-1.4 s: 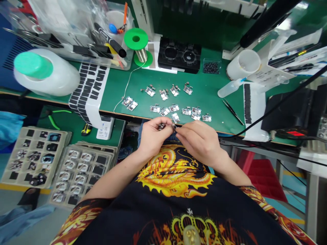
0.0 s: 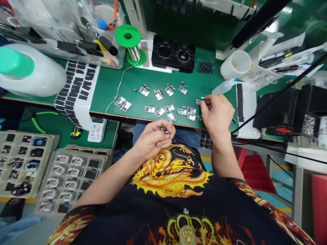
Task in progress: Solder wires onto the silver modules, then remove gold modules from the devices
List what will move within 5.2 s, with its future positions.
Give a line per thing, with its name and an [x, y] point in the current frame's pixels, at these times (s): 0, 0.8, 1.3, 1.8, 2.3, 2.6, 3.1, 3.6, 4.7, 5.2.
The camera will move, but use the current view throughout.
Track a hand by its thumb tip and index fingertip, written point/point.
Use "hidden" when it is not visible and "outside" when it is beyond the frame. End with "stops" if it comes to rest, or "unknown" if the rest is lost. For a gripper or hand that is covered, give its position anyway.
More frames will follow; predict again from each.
silver module: [183, 88] [182, 88] [175, 103] [169, 123] [169, 126] [164, 126] [162, 125] [160, 124] [174, 98] [184, 93]
handful of small dark parts: [165, 131] [159, 137] [157, 131] [154, 126] [154, 125] [152, 125] [149, 124] [147, 124] hidden [158, 128]
left hand: [171, 137]/[171, 133] [171, 127]/[168, 137] [166, 119]/[168, 123] [170, 126]/[167, 124] [170, 126]/[166, 124] [167, 125]/[164, 125] [163, 122]/[162, 122] [160, 121]/[160, 124] [160, 129]/[160, 127] [164, 133]/[163, 129]
right hand: [204, 101]/[203, 100] [185, 91]/[188, 93] [184, 103]/[183, 101] [179, 121]/[178, 123] [176, 125]/[176, 127] [174, 133]/[168, 132] [171, 132]/[166, 131] [167, 128]/[165, 129] [182, 102]/[177, 95] [189, 89]/[188, 91]

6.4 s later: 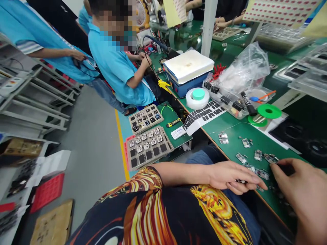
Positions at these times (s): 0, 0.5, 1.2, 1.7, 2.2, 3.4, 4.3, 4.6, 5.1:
silver module: [271, 159] [270, 159] [264, 172] [264, 176] [262, 176] [252, 175] [252, 175] [266, 174] [270, 166]
handful of small dark parts: [241, 181] [238, 181] [233, 162] [237, 166] [236, 164] [235, 164] [233, 169] [234, 166] [247, 177]
left hand: [262, 184]/[265, 191] [263, 186]/[262, 192] [256, 172]/[247, 168] [254, 176]/[248, 173] [253, 173]/[247, 171] [252, 174]/[247, 172] [242, 171]/[240, 175] [246, 175]/[242, 173] [252, 188]/[250, 183]
right hand: [270, 165]/[279, 167] [273, 161]/[279, 162] [269, 178]/[271, 178] [271, 184]/[273, 186] [268, 184]/[267, 186] [250, 180]/[255, 181] [260, 179]/[256, 184] [273, 180]/[266, 181] [278, 167]/[272, 168]

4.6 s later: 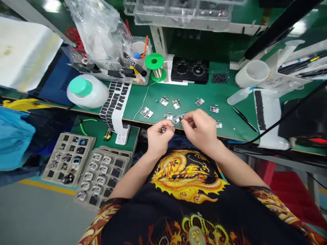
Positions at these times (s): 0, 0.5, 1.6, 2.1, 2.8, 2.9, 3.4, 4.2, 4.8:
silver module: [180, 117] [186, 105] hidden [190, 98] stops
silver module: [176, 103] [176, 103] [177, 104] [181, 117] [182, 127] [182, 127] [180, 130] [176, 129] [184, 117]
handful of small dark parts: [163, 129] [172, 131] [166, 138] [167, 135] [168, 131] [169, 130] [167, 130] [164, 133] [166, 132]
left hand: [174, 128]/[172, 129] [179, 136]/[177, 133] [178, 131]/[180, 129] [172, 126]/[173, 127] [181, 130]/[178, 130] [181, 130]/[178, 130] [178, 129]/[176, 129] [173, 129]/[174, 131] [177, 131]/[175, 132]
right hand: [187, 117]/[185, 121] [190, 101]/[190, 104] [176, 107]/[177, 102] [186, 119]/[181, 114] [188, 126]/[186, 126] [188, 127]/[186, 128] [183, 132]/[181, 132] [180, 133]/[179, 132] [188, 118]/[186, 119]

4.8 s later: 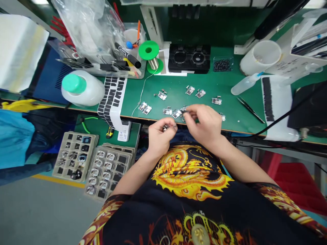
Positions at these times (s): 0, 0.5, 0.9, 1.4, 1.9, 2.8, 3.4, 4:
silver module: [183, 110] [177, 99] stops
silver module: [162, 95] [162, 95] [162, 95] [160, 99] [173, 111] [179, 124] [175, 126] [177, 124]
handful of small dark parts: [166, 127] [172, 129] [171, 127] [163, 133] [150, 131] [162, 127] [162, 126] [164, 127]
left hand: [176, 126]/[174, 127] [177, 134]/[176, 131] [176, 134]/[177, 128] [170, 123]/[173, 127] [156, 118]/[158, 125] [175, 124]/[174, 127] [171, 125]/[173, 126] [172, 124]/[174, 127]
right hand: [187, 112]/[185, 112] [180, 98]/[181, 101] [167, 96]/[170, 98] [162, 96]/[162, 97] [175, 115]/[172, 114] [182, 126]/[178, 127] [178, 129]/[180, 129] [180, 123]/[180, 124]

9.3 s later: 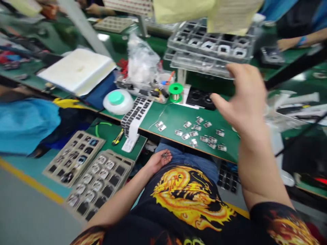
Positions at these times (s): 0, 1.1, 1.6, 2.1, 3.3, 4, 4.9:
clear plastic compartment tray: [214, 39] [206, 28] [198, 18] [198, 14] [201, 35] [205, 40] [185, 39]
left hand: [169, 150]/[169, 152] [183, 98]/[187, 98] [194, 44]/[191, 45] unknown

